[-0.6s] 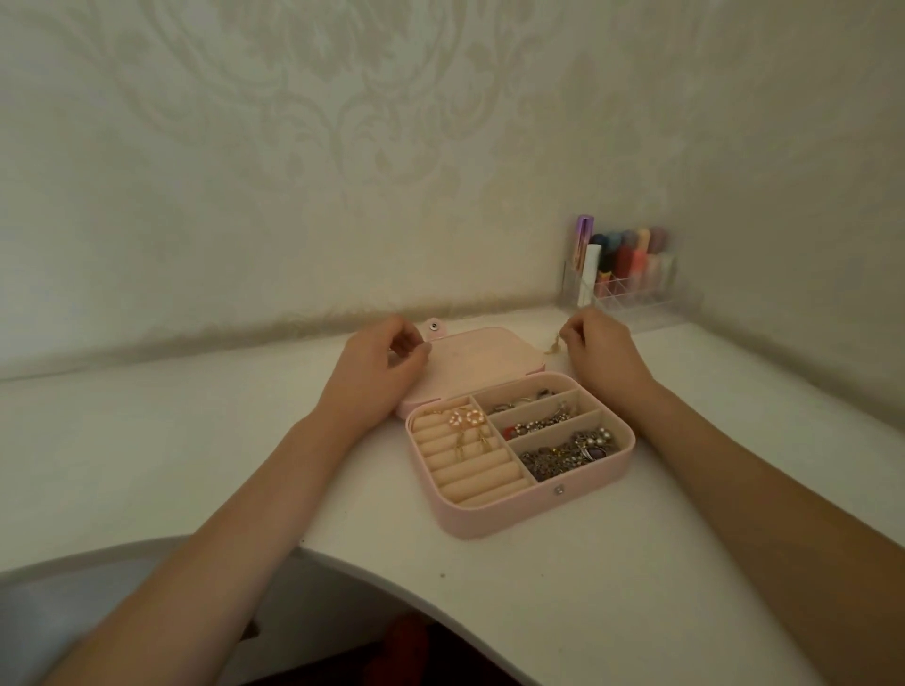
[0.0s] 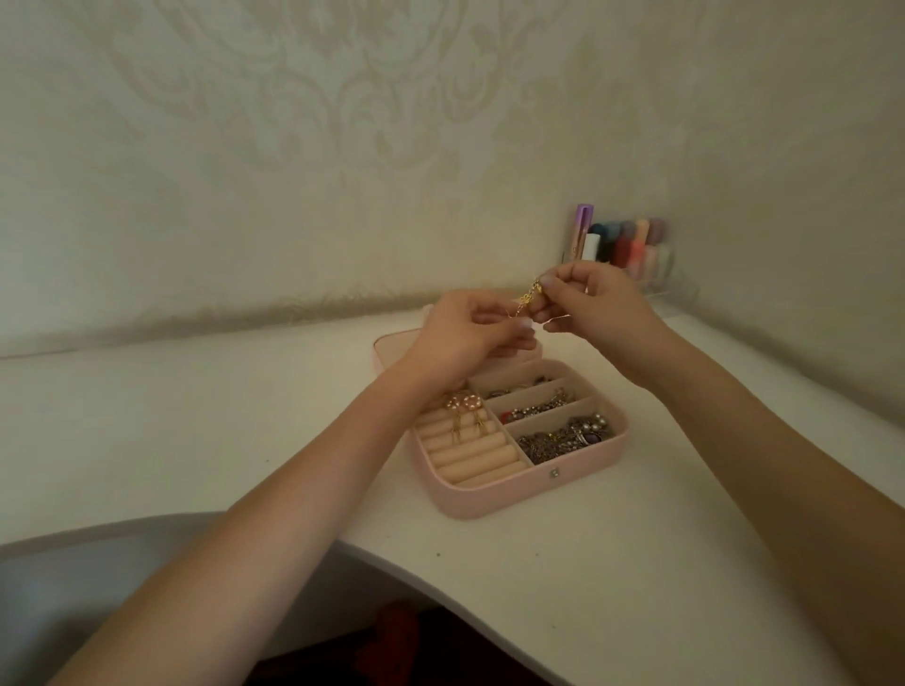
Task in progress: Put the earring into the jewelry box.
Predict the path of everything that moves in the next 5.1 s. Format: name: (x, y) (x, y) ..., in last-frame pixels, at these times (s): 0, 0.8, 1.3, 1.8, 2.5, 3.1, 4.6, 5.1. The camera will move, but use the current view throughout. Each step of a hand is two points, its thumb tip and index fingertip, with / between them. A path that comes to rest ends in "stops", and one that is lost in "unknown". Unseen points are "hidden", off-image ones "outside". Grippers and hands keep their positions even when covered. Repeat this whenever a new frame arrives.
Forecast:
pink jewelry box: (506, 427) (506, 427) (506, 427) (506, 427) (506, 427) (506, 427) (492, 385) (486, 385)
gold earring: (527, 297) (491, 355) (461, 367) (457, 429) (457, 450) (463, 454) hidden hidden
left hand: (527, 326)/(531, 319) (453, 346)/(454, 332) (446, 370)/(452, 378) (436, 427)/(440, 431) (438, 449)/(443, 435) (425, 443)/(435, 413) (415, 325)/(440, 312) (472, 433)/(424, 315)
right hand: (544, 280)/(531, 290) (462, 376)/(462, 350) (464, 380)/(466, 369) (471, 439)/(456, 433) (471, 464)/(460, 461) (566, 329)/(548, 329) (624, 300)/(584, 291) (481, 444)/(479, 333)

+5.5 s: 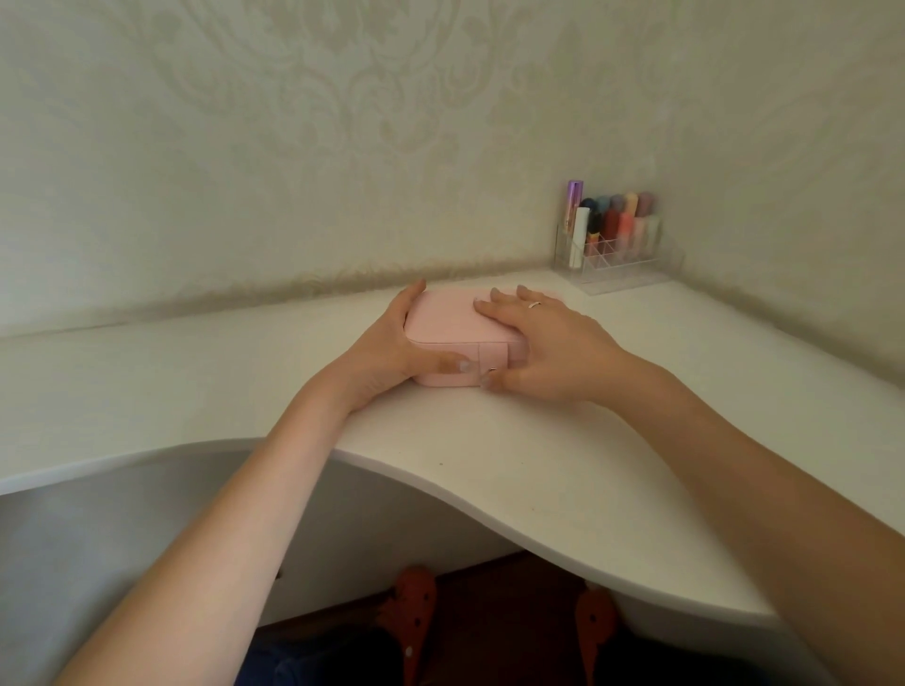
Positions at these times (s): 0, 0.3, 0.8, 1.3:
pink jewelry box: (484, 337) (482, 330) (494, 277) (516, 262)
left hand: (470, 373)/(430, 285) (473, 366)/(424, 284) (490, 308)/(429, 262) (504, 291)/(451, 249)
right hand: (477, 378)/(472, 292) (484, 361)/(470, 293) (530, 313)/(496, 257) (541, 297)/(518, 248)

